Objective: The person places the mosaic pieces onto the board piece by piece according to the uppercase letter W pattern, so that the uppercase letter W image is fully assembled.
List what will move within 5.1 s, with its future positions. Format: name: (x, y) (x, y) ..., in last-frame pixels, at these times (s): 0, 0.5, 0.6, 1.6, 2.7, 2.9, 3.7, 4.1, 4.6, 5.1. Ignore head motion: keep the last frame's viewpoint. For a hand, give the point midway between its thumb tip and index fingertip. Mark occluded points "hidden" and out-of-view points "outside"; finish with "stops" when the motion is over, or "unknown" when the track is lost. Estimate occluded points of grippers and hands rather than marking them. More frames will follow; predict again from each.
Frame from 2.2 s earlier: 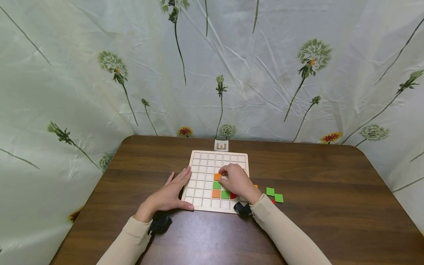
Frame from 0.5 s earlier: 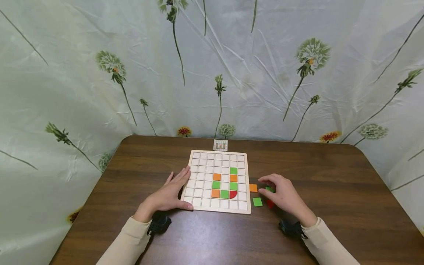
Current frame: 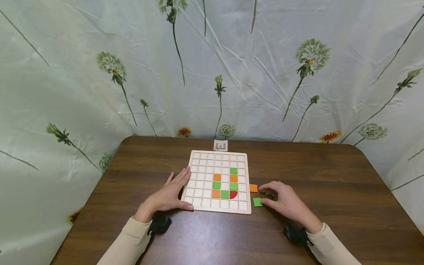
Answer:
green square tile: (258, 202) (257, 202) (257, 202) (258, 197) (235, 190) (230, 189) (217, 189) (212, 190) (207, 192) (206, 192)
right hand: (258, 197) (258, 203) (258, 204) (258, 201) (234, 192) (229, 191) (216, 191) (211, 192) (207, 194) (207, 194)

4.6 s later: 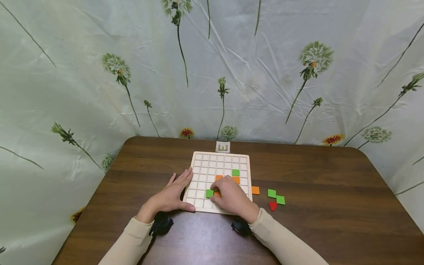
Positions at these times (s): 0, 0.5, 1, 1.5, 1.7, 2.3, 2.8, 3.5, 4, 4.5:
right hand: (209, 195) (209, 196) (212, 197) (231, 194) (241, 192) (262, 196) (270, 206) (270, 209) (267, 207) (268, 205)

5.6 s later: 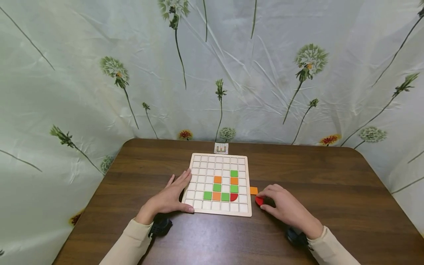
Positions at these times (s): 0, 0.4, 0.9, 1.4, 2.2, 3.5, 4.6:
red quarter-circle tile: (259, 200) (250, 198) (234, 196) (219, 196) (201, 193) stops
right hand: (257, 204) (247, 201) (232, 200) (217, 199) (199, 196) stops

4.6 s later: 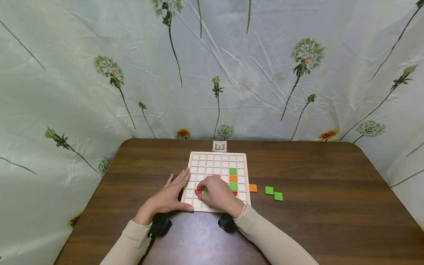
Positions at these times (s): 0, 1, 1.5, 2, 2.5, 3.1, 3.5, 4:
right hand: (196, 194) (216, 184) (243, 185) (263, 189) (269, 191) stops

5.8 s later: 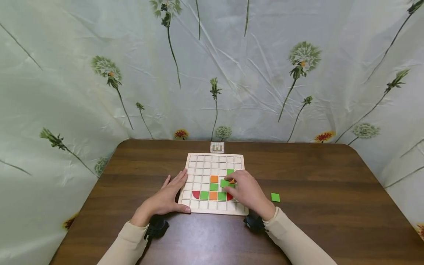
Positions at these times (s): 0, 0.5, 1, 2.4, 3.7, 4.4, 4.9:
green square tile: (225, 183) (214, 185) (204, 185) (197, 186) stops
right hand: (222, 187) (211, 188) (201, 188) (194, 188) (222, 182) (243, 186) (248, 188)

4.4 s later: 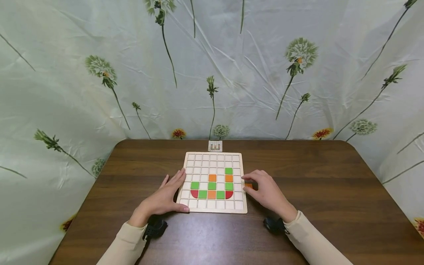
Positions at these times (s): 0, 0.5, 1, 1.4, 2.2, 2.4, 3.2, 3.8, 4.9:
orange square tile: (248, 186) (248, 186) (248, 187) (248, 187) (244, 181) (240, 180) (222, 177) (211, 176) (198, 177)
right hand: (241, 185) (246, 187) (247, 187) (248, 188) (244, 183) (240, 182) (221, 179) (209, 178) (198, 177)

